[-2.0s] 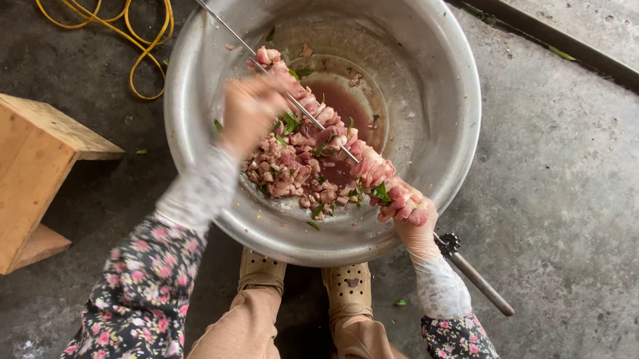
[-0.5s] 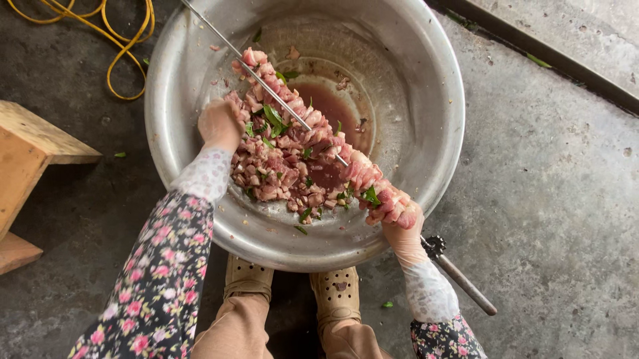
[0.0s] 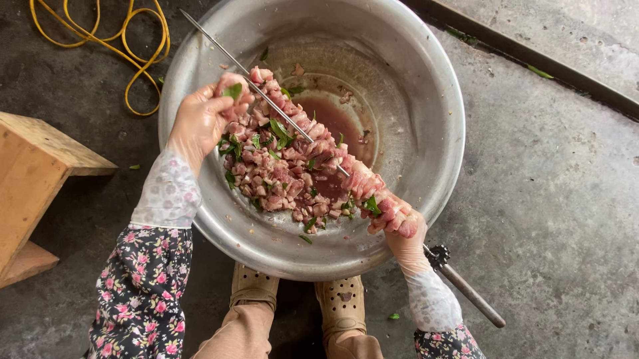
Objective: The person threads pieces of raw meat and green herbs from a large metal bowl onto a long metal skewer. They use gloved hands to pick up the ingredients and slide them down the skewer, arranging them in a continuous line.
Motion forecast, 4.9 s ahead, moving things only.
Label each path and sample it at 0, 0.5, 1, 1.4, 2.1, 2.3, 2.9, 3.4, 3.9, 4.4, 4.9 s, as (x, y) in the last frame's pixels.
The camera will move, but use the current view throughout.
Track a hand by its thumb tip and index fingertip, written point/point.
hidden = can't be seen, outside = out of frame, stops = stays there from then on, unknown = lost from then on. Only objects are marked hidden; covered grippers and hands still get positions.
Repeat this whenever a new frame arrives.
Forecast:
raw meat piece: (234, 92) (244, 77) (259, 75) (316, 137) hidden hidden hidden hidden hidden hidden hidden
raw meat piece: hidden hidden hidden hidden hidden hidden (240, 73) (244, 70) (255, 76) hidden hidden
left hand: (233, 94)/(238, 83) (240, 74)/(241, 57) (252, 81)/(259, 62) (292, 154)/(304, 139) (289, 190)/(289, 187) (301, 183)/(298, 187) (239, 77)/(246, 69) (243, 64)/(248, 57) (258, 82)/(261, 72) (285, 186)/(287, 189) (271, 183)/(268, 178)

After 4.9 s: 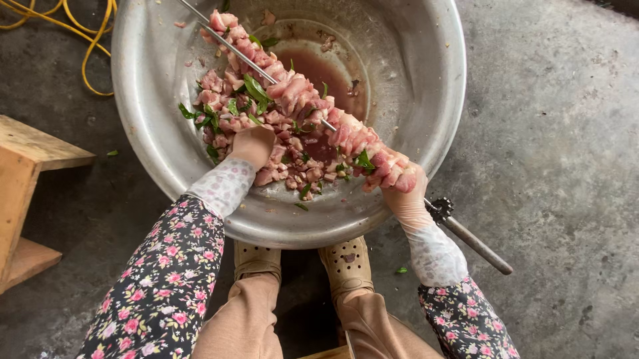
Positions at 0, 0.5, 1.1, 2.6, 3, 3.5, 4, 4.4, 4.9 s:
raw meat piece: hidden hidden hidden hidden (239, 126) (201, 43) (223, 26) (229, 46) (210, 30)
left hand: (259, 151)/(255, 146) (240, 113)/(244, 104) (201, 26)/(199, 4) (256, 163)/(246, 157) (248, 123)/(254, 124) (191, 35)/(201, 37) (218, 21)/(229, 13) (232, 56)/(235, 39) (196, 16)/(199, 12)

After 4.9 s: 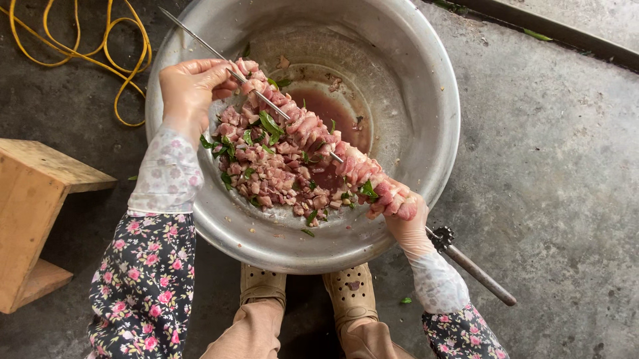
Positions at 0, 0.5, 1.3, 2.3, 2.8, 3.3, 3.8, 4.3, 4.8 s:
pile of raw meat and herbs: (272, 170) (272, 170) (272, 170) (272, 170) (272, 170) (287, 170) (312, 190) (300, 181) (306, 188)
raw meat piece: (236, 78) (257, 91) hidden hidden hidden hidden hidden hidden hidden
raw meat piece: hidden hidden hidden (226, 59) (296, 96) hidden hidden hidden hidden
left hand: (225, 67)/(227, 63) (256, 90)/(269, 82) (276, 171)/(273, 168) (228, 69)/(230, 50) (292, 109)/(303, 91) (267, 150)/(249, 131) (320, 200)/(321, 179) (283, 173)/(282, 176) (296, 152)/(264, 120)
right hand: (377, 199)/(385, 188) (381, 197)/(385, 188) (381, 197)/(385, 184) (378, 188)/(380, 177) (382, 193)/(389, 189) (381, 189)/(386, 180) (386, 189)/(392, 184) (383, 190)/(389, 187) (381, 195)/(389, 188)

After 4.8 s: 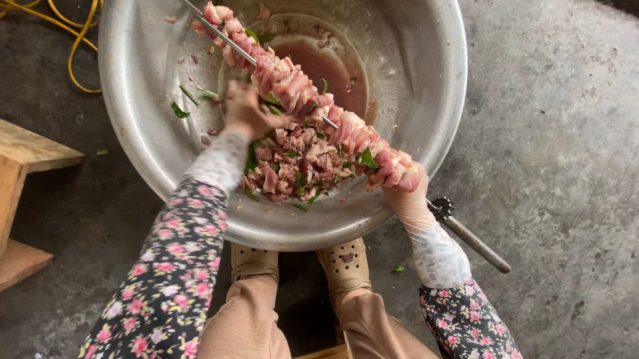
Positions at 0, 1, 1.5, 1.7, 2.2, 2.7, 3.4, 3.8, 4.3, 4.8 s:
long metal skewer with meat: (333, 124) (339, 109) (334, 117) (333, 120) (342, 123) stops
pile of raw meat and herbs: (298, 160) (295, 161) (284, 163) stops
small green herb leaf: hidden hidden hidden hidden hidden (202, 36) (233, 40) stops
raw meat piece: hidden hidden hidden hidden hidden hidden hidden hidden (191, 55) (206, 9)
left hand: (287, 119)/(250, 83) (243, 161)/(257, 141) (245, 140)/(244, 141) (231, 125)/(234, 126) (225, 116)/(229, 109) (198, 31)/(203, 26) (241, 88)/(248, 92) (256, 128)/(252, 126) (204, 61)/(200, 53) (211, 23)/(213, 2)

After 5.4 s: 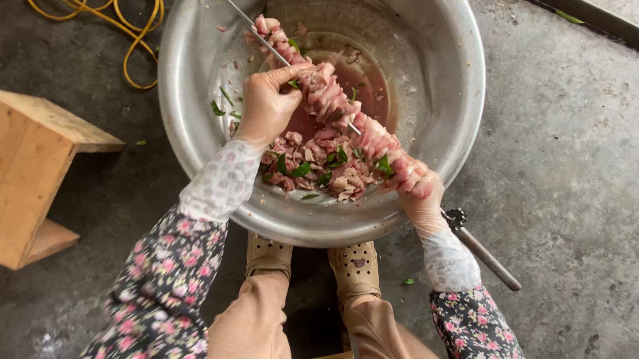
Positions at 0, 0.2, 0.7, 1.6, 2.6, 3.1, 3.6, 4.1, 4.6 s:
raw meat piece: hidden hidden hidden hidden hidden hidden (242, 45) (254, 27) hidden
left hand: (299, 86)/(312, 63) (258, 103)/(270, 90) (255, 87)/(260, 85) (279, 146)/(290, 147) (268, 62)/(269, 59) (282, 170)/(276, 167) (243, 57)/(249, 43) (251, 41)/(248, 10) (263, 41)/(280, 39)

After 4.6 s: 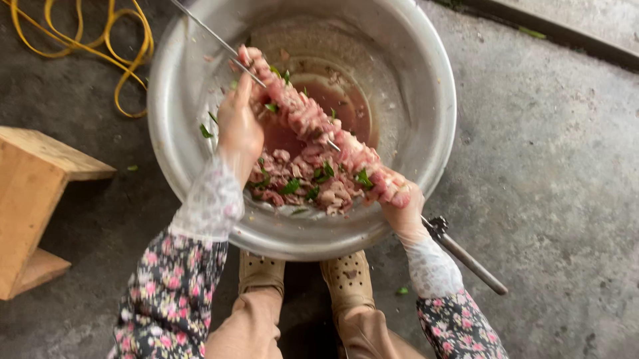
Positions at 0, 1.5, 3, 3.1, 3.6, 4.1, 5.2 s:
long metal skewer with meat: (335, 145) (342, 146) (342, 144) (344, 145) (346, 147) stops
pile of raw meat and herbs: (302, 179) (290, 178) (280, 182) stops
raw meat piece: hidden hidden (227, 45) (234, 52) (295, 104) stops
green herb sprig: hidden hidden hidden hidden hidden (232, 45) (269, 82)
left hand: (245, 72)/(261, 69) (308, 198)/(304, 198) (227, 50)/(229, 36) (229, 49)/(235, 37) (258, 176)/(254, 158) (221, 49)/(223, 45) (275, 169)/(280, 168)
right hand: (380, 185)/(381, 176) (383, 189)/(389, 185) (376, 191)/(382, 182) (376, 189)/(384, 183) (373, 197)/(381, 190) (376, 191)/(382, 183) (376, 195)/(382, 191)

